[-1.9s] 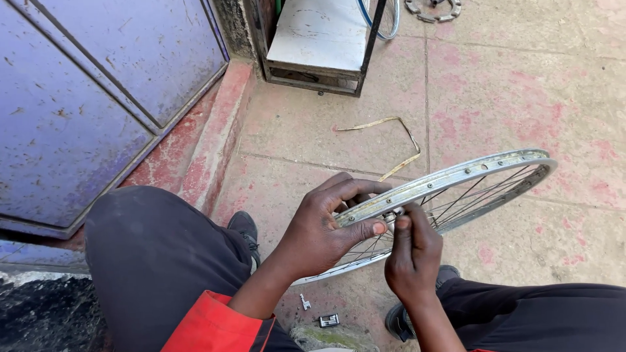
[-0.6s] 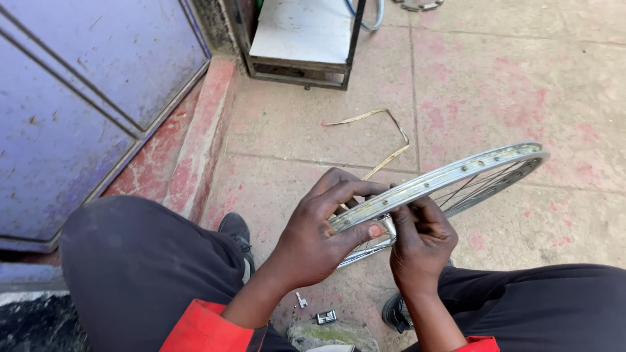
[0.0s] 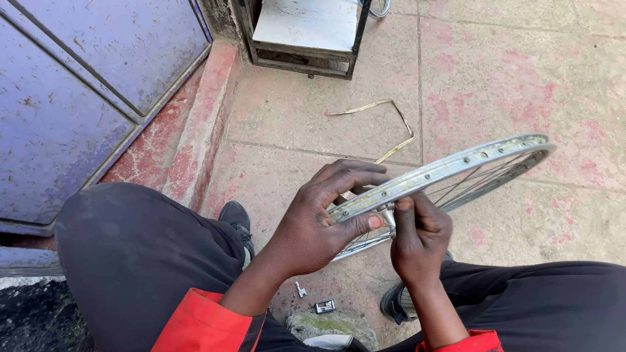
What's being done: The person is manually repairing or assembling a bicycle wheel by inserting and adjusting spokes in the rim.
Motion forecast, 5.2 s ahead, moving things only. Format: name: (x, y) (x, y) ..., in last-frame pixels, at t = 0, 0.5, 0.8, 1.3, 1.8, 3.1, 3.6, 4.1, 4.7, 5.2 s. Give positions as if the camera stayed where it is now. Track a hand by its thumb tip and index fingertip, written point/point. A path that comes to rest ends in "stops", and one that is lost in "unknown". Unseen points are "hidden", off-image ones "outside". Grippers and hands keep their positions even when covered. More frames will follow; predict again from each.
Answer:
silver spoked bicycle wheel: (430, 186) (425, 185) (429, 187) (416, 185) (424, 179) (428, 182) (421, 182) (444, 187) (417, 201) (415, 192)
small round metal spoke wrench: (387, 207) (389, 201) (386, 201) (382, 200) hidden hidden (433, 199) (406, 212) (384, 209) (364, 206)
left hand: (381, 221)/(389, 181) (379, 217)/(385, 174) (385, 222)/(395, 180) (373, 212)/(381, 173) (380, 218)/(385, 178) (382, 223)/(388, 179) (374, 210)/(380, 177) (370, 224)/(356, 209) (372, 217)/(369, 193) (352, 206)/(357, 196)
right hand: (405, 197)/(394, 217) (389, 200)/(386, 206) (401, 196)/(406, 189) (392, 202)/(370, 174) (396, 194)/(390, 192) (394, 194)/(392, 179) (448, 198)/(441, 186) (413, 202)/(399, 212) (377, 211)/(374, 234) (368, 212)/(353, 189)

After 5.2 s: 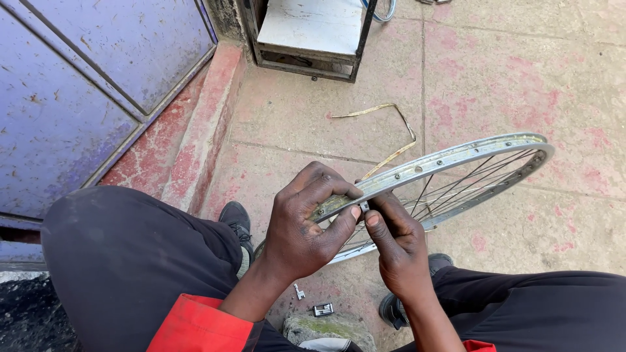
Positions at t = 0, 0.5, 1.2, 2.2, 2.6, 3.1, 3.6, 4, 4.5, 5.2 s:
silver spoked bicycle wheel: (416, 194) (417, 195) (414, 196) (415, 192) (415, 193) (407, 194) (400, 195) stops
left hand: (352, 207)/(357, 196) (357, 205)/(363, 198) (352, 204)/(368, 189) (354, 203)/(359, 173) (352, 203)/(361, 180) (347, 196)/(353, 171) (345, 202)/(354, 181) stops
right hand: (368, 213)/(354, 191) (378, 205)/(361, 219) (357, 218)/(369, 198) (365, 211)/(377, 199) (372, 209)/(363, 202) (367, 210)/(353, 197) (365, 211)/(354, 204) (376, 210)/(353, 203) (371, 210)/(364, 206) (366, 213)/(353, 205)

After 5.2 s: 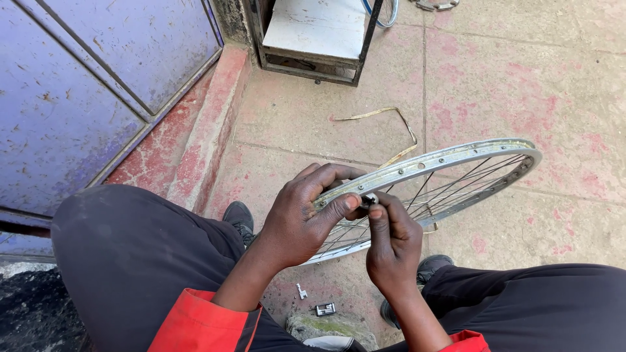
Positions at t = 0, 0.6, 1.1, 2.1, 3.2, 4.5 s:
silver spoked bicycle wheel: (411, 193) (412, 194) (415, 194) (410, 177) (411, 194) (411, 191)
small round metal spoke wrench: (370, 199) (363, 204) (365, 210) (394, 190) (371, 194) (374, 193)
left hand: (354, 200)/(365, 179) (355, 201)/(367, 185) (356, 205)/(371, 182) (361, 202)/(372, 173) (360, 193)/(361, 185) (367, 194)/(365, 183)
right hand: (374, 207)/(362, 201) (371, 203)/(358, 208) (351, 225)/(365, 199) (405, 189)/(400, 189) (382, 196)/(369, 174) (377, 196)/(374, 179)

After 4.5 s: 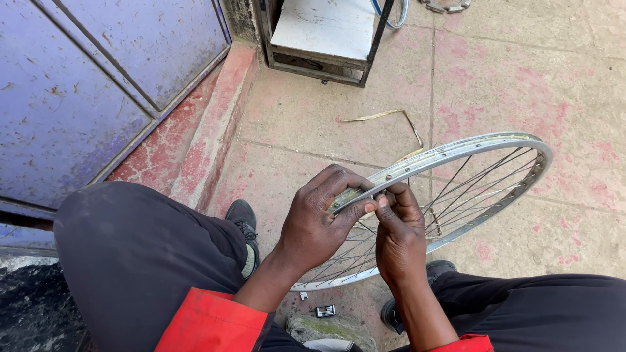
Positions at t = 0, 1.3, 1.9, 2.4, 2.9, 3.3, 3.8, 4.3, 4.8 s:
silver spoked bicycle wheel: (419, 198) (408, 186) (418, 204) (420, 203) (422, 204) (423, 206) (418, 203) (421, 196) (423, 206)
left hand: (373, 199)/(372, 188) (369, 204)/(359, 171) (369, 206)/(372, 182) (370, 201)/(374, 175) (372, 195)/(374, 174) (375, 197)/(378, 175) (369, 202)/(377, 178) (377, 206)/(383, 178) (373, 206)/(379, 181)
right hand: (383, 200)/(380, 183) (390, 194)/(387, 199) (377, 210)/(367, 222) (393, 205)/(366, 182) (374, 210)/(375, 190) (389, 201)/(369, 200) (368, 211)/(372, 194) (388, 201)/(390, 202) (384, 209)/(374, 200)

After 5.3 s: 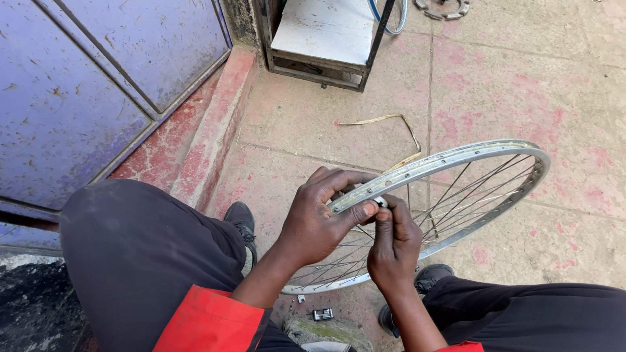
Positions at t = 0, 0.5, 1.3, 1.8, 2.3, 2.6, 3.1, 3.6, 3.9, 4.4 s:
right hand: (382, 210)/(372, 201) (383, 208)/(372, 204) (395, 210)/(366, 201) (378, 210)/(371, 202) (385, 207)/(370, 224) (358, 217)/(382, 194) (390, 204)/(395, 209) (378, 211)/(372, 198) (390, 202)/(391, 208) (371, 209)/(370, 204)

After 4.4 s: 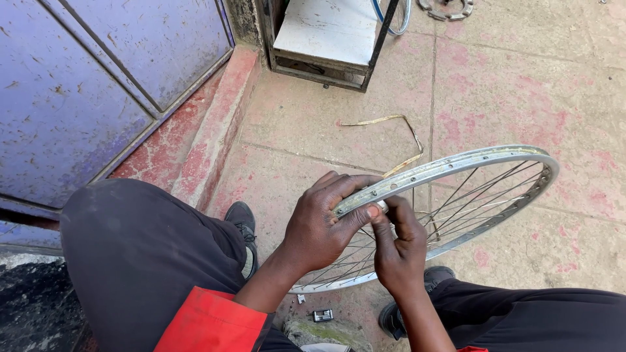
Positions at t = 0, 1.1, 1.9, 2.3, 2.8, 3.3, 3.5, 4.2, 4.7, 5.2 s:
small round metal spoke wrench: (381, 206) (391, 204) (391, 215) (388, 203) (396, 214) (386, 210) (392, 215) (392, 216) (395, 214) (390, 207)
left hand: (375, 207)/(380, 180) (371, 198)/(365, 165) (384, 215)/(389, 201) (372, 206)/(380, 190) (376, 216)/(375, 161) (373, 211)/(376, 185) (375, 216)/(382, 187) (374, 215)/(384, 190) (374, 216)/(384, 192) (374, 209)/(382, 183)
right hand: (373, 211)/(373, 206) (397, 203)/(400, 191) (399, 208)/(395, 186) (393, 207)/(371, 207) (415, 201)/(375, 236) (389, 218)/(384, 197) (402, 203)/(394, 191) (405, 214)/(405, 235) (411, 204)/(385, 217) (404, 205)/(395, 231)

